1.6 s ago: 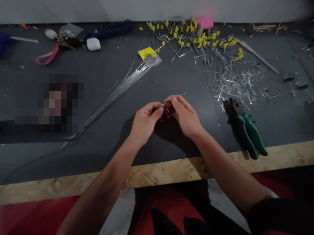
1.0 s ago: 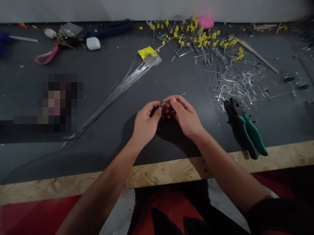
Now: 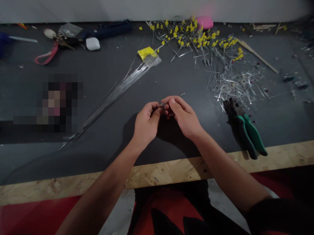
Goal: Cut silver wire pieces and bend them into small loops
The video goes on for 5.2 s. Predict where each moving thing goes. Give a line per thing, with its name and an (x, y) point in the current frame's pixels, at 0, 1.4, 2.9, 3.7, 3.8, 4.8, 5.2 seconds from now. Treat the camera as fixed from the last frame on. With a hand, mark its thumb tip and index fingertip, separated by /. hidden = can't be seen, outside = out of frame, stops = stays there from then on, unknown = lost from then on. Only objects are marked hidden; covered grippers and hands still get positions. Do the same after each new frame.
right hand: (171, 100)/(163, 103) (171, 100)/(166, 100) (166, 105)/(165, 102) (166, 105)/(166, 103) (166, 106)/(166, 103) (172, 99)/(170, 103) (174, 98)/(172, 102)

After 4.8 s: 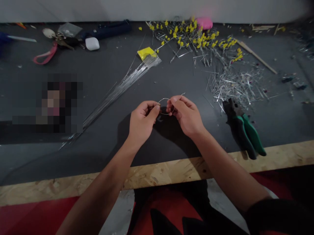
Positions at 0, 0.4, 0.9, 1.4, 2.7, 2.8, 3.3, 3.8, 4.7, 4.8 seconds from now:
silver wire loop: (165, 106) (166, 107) (167, 112) (165, 113) (170, 113) (170, 113) (170, 115) (171, 114) stops
left hand: (160, 107)/(160, 106) (162, 107)/(161, 106) (163, 109)/(163, 107) (165, 111)/(162, 108) (166, 114)/(164, 113) (167, 114)/(165, 113) (169, 115)/(168, 117) (170, 117)/(169, 112) (169, 115)/(170, 114) (168, 114)/(169, 113)
right hand: (172, 99)/(170, 103) (174, 98)/(172, 103) (176, 100)/(172, 103) (179, 106)/(171, 105) (179, 113)/(175, 112) (179, 112)/(176, 112) (175, 104)/(166, 108) (177, 102)/(170, 110) (174, 105)/(164, 107) (177, 102)/(167, 105)

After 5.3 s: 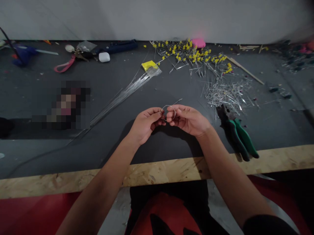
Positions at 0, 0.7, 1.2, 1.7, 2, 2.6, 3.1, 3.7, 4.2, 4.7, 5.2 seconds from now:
left hand: (164, 114)/(165, 114) (166, 116)/(166, 115) (165, 114)/(165, 113) (164, 114)/(165, 106) (164, 113)/(165, 107) (164, 114)/(164, 111) (165, 114)/(166, 114) (169, 118)/(170, 117) (169, 118)/(169, 116) (169, 116)/(170, 115) (168, 119)/(168, 115)
right hand: (176, 111)/(168, 110) (178, 111)/(175, 112) (176, 109)/(173, 109) (176, 107)/(172, 108) (175, 106)/(173, 109) (174, 106)/(173, 109) (175, 105)/(174, 109) (169, 107)/(167, 110) (167, 109)/(171, 112) (167, 110)/(173, 110) (169, 109)/(174, 110)

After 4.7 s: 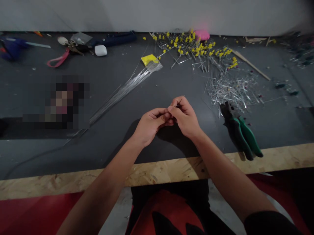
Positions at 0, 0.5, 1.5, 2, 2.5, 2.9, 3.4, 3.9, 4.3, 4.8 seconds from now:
silver wire loop: (172, 110) (173, 110) (171, 110) (169, 107) (167, 107) (167, 107) (165, 108) (166, 106) stops
left hand: (172, 115)/(172, 113) (170, 117)/(170, 113) (170, 115)/(171, 113) (166, 112)/(165, 110) (164, 111)/(163, 109) (165, 111)/(163, 109) stops
right hand: (169, 108)/(175, 108) (171, 107)/(176, 108) (169, 106)/(174, 108) (175, 103)/(174, 108) (173, 104)/(171, 105) (173, 109)/(170, 103) (169, 114)/(167, 109) (171, 112)/(167, 104) (170, 113)/(169, 108) (171, 111)/(169, 107)

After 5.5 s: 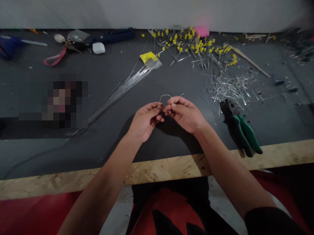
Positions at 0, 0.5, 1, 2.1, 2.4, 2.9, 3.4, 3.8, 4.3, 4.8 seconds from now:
silver wire loop: (166, 103) (164, 102) (165, 101) (173, 113) (173, 113) (169, 115) (169, 116) (170, 117) (169, 116) (167, 113)
left hand: (163, 109)/(163, 106) (162, 107)/(161, 105) (162, 106)/(161, 104) (171, 115)/(170, 114) (171, 114)/(170, 114) (165, 113)/(169, 111) (159, 114)/(169, 115) (161, 115)/(170, 115) (162, 115)/(171, 115) (163, 113)/(168, 111)
right hand: (171, 106)/(170, 103) (169, 109)/(167, 104) (171, 103)/(168, 104) (178, 110)/(178, 113) (177, 110)/(178, 113) (171, 116)/(173, 123) (170, 117)/(168, 120) (171, 116)/(170, 120) (170, 117)/(171, 120) (171, 112)/(168, 116)

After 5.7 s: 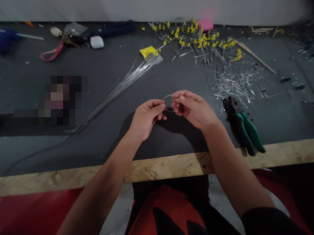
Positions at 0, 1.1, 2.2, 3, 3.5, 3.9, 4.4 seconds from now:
silver wire loop: (170, 103) (177, 105) (167, 104) (169, 108) (173, 107) (171, 107) (169, 114)
left hand: (167, 107)/(166, 105) (176, 115)/(175, 115) (164, 104)/(164, 102) (167, 108)/(167, 108) (168, 109)/(167, 108) (166, 108)/(166, 107) (165, 113)/(170, 112)
right hand: (179, 98)/(174, 98) (190, 84)/(171, 104) (174, 95)/(171, 103) (173, 101)/(169, 106) (176, 98)/(174, 100) (176, 98)/(174, 102) (170, 115)/(167, 117)

